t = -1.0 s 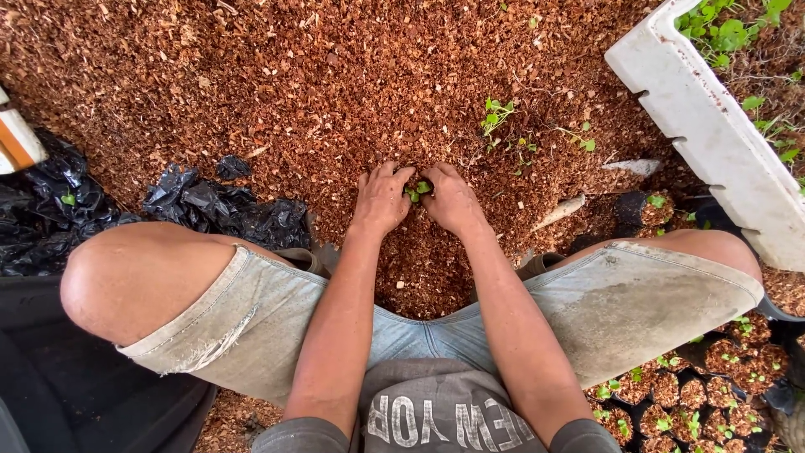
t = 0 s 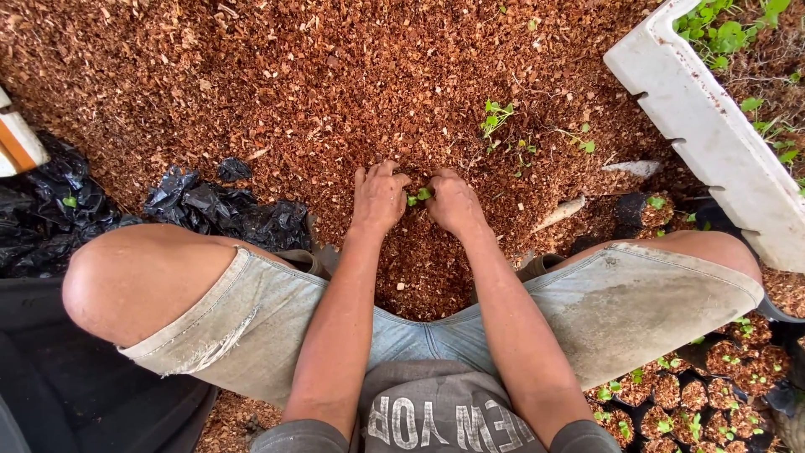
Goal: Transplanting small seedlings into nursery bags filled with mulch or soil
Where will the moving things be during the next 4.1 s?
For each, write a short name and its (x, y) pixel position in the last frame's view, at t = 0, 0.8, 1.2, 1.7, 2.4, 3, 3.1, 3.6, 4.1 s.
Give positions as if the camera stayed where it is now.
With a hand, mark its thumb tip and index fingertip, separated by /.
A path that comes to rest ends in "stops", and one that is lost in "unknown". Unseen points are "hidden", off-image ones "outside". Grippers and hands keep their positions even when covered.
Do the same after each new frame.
left hand: (400, 195)/(409, 185) (400, 195)/(404, 189) (407, 200)/(405, 184) (405, 199)/(411, 176) (405, 200)/(409, 181) (406, 201)/(405, 182) (405, 202)/(405, 184) (403, 203)/(404, 185) (406, 203)/(407, 168)
right hand: (430, 201)/(430, 195) (431, 199)/(426, 188) (426, 202)/(424, 184) (428, 201)/(425, 182) (428, 199)/(424, 177) (432, 201)/(425, 177) (431, 202)/(426, 179) (429, 202)/(425, 185) (431, 197)/(434, 183)

